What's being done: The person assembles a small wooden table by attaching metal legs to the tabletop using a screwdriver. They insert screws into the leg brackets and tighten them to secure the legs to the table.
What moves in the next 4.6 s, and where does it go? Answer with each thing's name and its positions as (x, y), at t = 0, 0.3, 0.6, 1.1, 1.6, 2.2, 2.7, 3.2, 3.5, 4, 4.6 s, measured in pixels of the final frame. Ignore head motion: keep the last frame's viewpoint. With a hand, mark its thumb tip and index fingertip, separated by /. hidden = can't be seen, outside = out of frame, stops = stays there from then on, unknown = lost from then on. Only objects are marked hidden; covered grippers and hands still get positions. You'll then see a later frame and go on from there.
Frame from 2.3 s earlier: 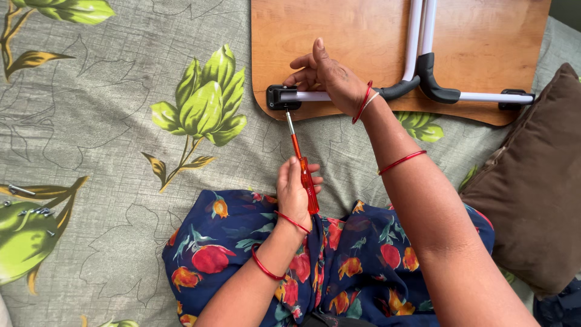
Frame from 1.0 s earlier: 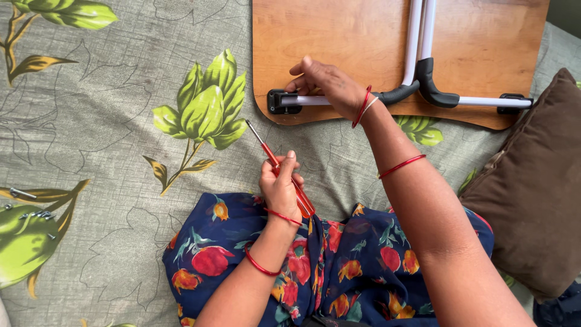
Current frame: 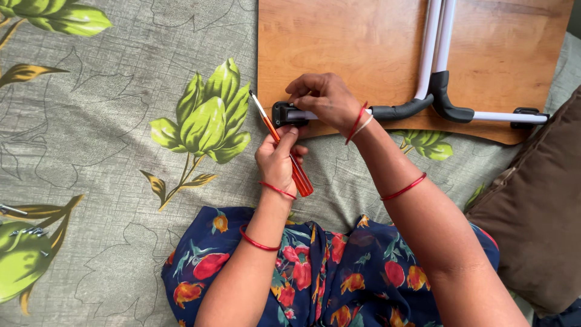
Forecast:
left hand: (293, 129)/(293, 126) (291, 125)/(290, 126) (289, 124)/(290, 128) (290, 126)/(292, 128) (289, 126)/(291, 128) (283, 129)/(287, 129) (280, 131)/(286, 128) (288, 133)/(291, 123) stops
right hand: (299, 104)/(291, 93) (293, 101)/(288, 94) (284, 102)/(290, 97) (284, 102)/(300, 95) (284, 100)/(297, 96) (305, 85)/(303, 86) (322, 106)/(317, 105) (307, 134)/(298, 127) stops

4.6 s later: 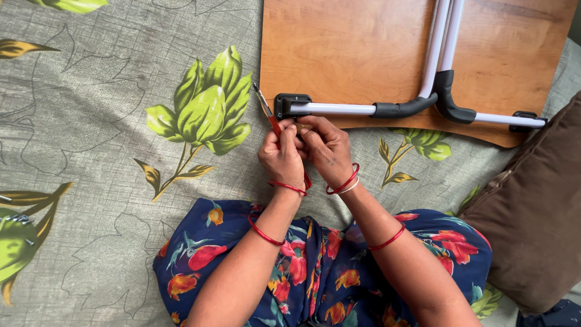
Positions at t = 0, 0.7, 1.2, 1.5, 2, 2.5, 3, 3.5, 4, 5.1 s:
red-handled screwdriver: (280, 135) (279, 134) (276, 133) (278, 134) (282, 136) (245, 169) (103, 274) (94, 255) (148, 186) (342, 172)
long silver bolt: hidden hidden (294, 120) (296, 121) (297, 122) (259, 152) (146, 212) (57, 258) stops
left hand: (290, 126)/(296, 121) (291, 122)/(293, 121) (290, 123)/(290, 125) (291, 125)/(293, 129) (293, 131)/(295, 137) (258, 169)/(261, 167) (97, 265)/(97, 252) (86, 252)/(86, 236) (144, 176)/(157, 151) (285, 126)/(293, 117)
right hand: (306, 130)/(299, 124) (305, 130)/(301, 122) (301, 133)/(297, 126) (304, 132)/(299, 131) (306, 128)/(301, 138) (264, 162)/(263, 169) (140, 226)/(145, 221) (132, 228)/(125, 224) (185, 199)/(184, 188) (358, 182)/(371, 184)

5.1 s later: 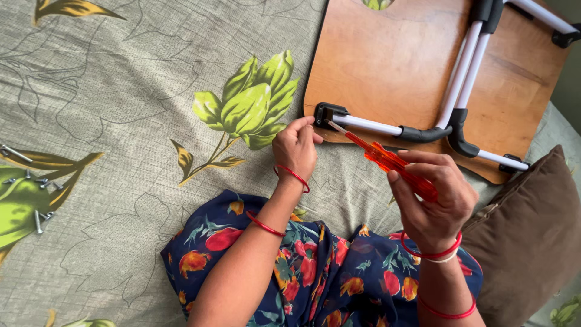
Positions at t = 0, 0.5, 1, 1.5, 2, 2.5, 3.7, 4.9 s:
red-handled screwdriver: (379, 158) (368, 155) (360, 130) (363, 133) (372, 128) (369, 129) (372, 121) (362, 157)
left hand: (306, 124)/(313, 119) (307, 128)/(315, 119) (307, 128)/(315, 119) (305, 127)/(313, 121) (307, 120)/(304, 118) (314, 111)/(308, 133) stops
right hand: (392, 168)/(406, 169) (375, 163)/(390, 164) (365, 126)/(387, 125) (371, 149)/(382, 122) (378, 133)/(389, 116) (378, 130)/(398, 123) (389, 130)/(398, 119) (382, 124)/(394, 113)

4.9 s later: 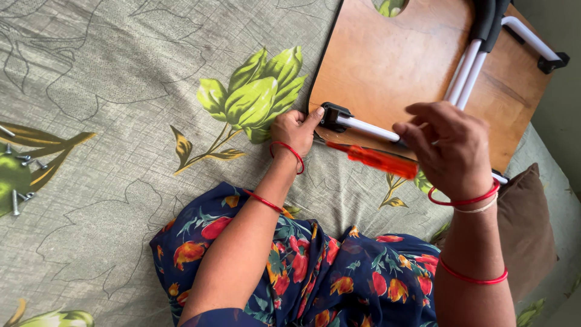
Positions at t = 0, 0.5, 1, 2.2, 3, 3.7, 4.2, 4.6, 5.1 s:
red-handled screwdriver: (365, 156) (317, 192) stops
left hand: (322, 109)/(308, 126) (305, 99)/(308, 113) (301, 93)/(306, 121) (305, 93)/(306, 114) (92, 199)/(101, 184) (311, 129)/(311, 125) (323, 106)/(320, 113) (317, 108)/(315, 113) (335, 106)/(323, 115)
right hand: (395, 123)/(406, 114) (340, 134)/(341, 126) (312, 132)/(323, 130) (349, 104)/(351, 100) (152, 200)/(144, 195) (368, 156)/(375, 146) (368, 150)/(386, 126) (367, 151)/(383, 134) (371, 140)/(386, 135)

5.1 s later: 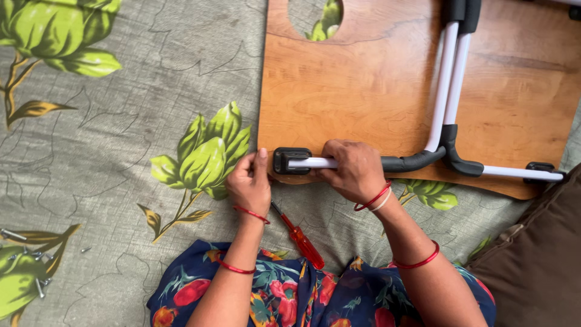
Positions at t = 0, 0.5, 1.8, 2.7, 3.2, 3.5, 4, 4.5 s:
red-handled screwdriver: (294, 232) (294, 232) (279, 223) (281, 270) outside outside (340, 281) (277, 242)
wooden folding lap table: (422, 84) (422, 84) (422, 84) (399, 147) (356, 153) (396, 142) (394, 142) (394, 128)
left hand: (264, 150)/(265, 157) (259, 159)/(262, 159) (250, 183)/(257, 184) (296, 190)/(282, 211) (296, 260)/(291, 282) (407, 299)/(388, 305) (330, 223)/(329, 225) (240, 198)/(255, 191)
right hand: (315, 171)/(330, 162) (309, 180)/(317, 168) (330, 190)/(324, 169) (380, 307)/(389, 316) (422, 263)/(432, 261) (490, 243)/(501, 224) (354, 301)/(359, 275) (321, 266)/(317, 250)

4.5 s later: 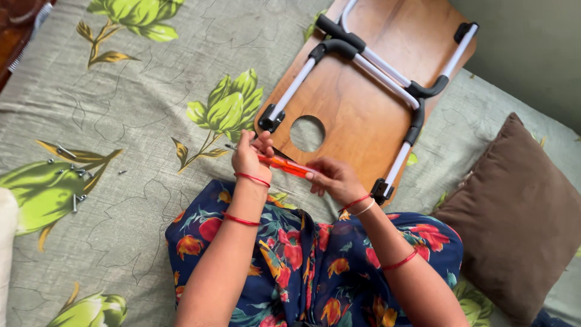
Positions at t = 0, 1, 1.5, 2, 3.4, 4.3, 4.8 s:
red-handled screwdriver: (271, 161) (252, 91) (251, 92) (246, 92) (249, 93) (241, 92) (248, 93)
left hand: (242, 131)/(254, 132) (230, 120)/(247, 116) (232, 119)/(249, 114) (236, 113)/(251, 111) (227, 79)/(268, 89) (236, 77)/(272, 91) (250, 79)/(273, 85)
right hand: (307, 174)/(304, 168) (276, 98)/(276, 86) (275, 97)/(275, 87) (268, 89)/(273, 91) (257, 93)/(293, 95) (256, 102)/(243, 96) (269, 94)/(270, 87)

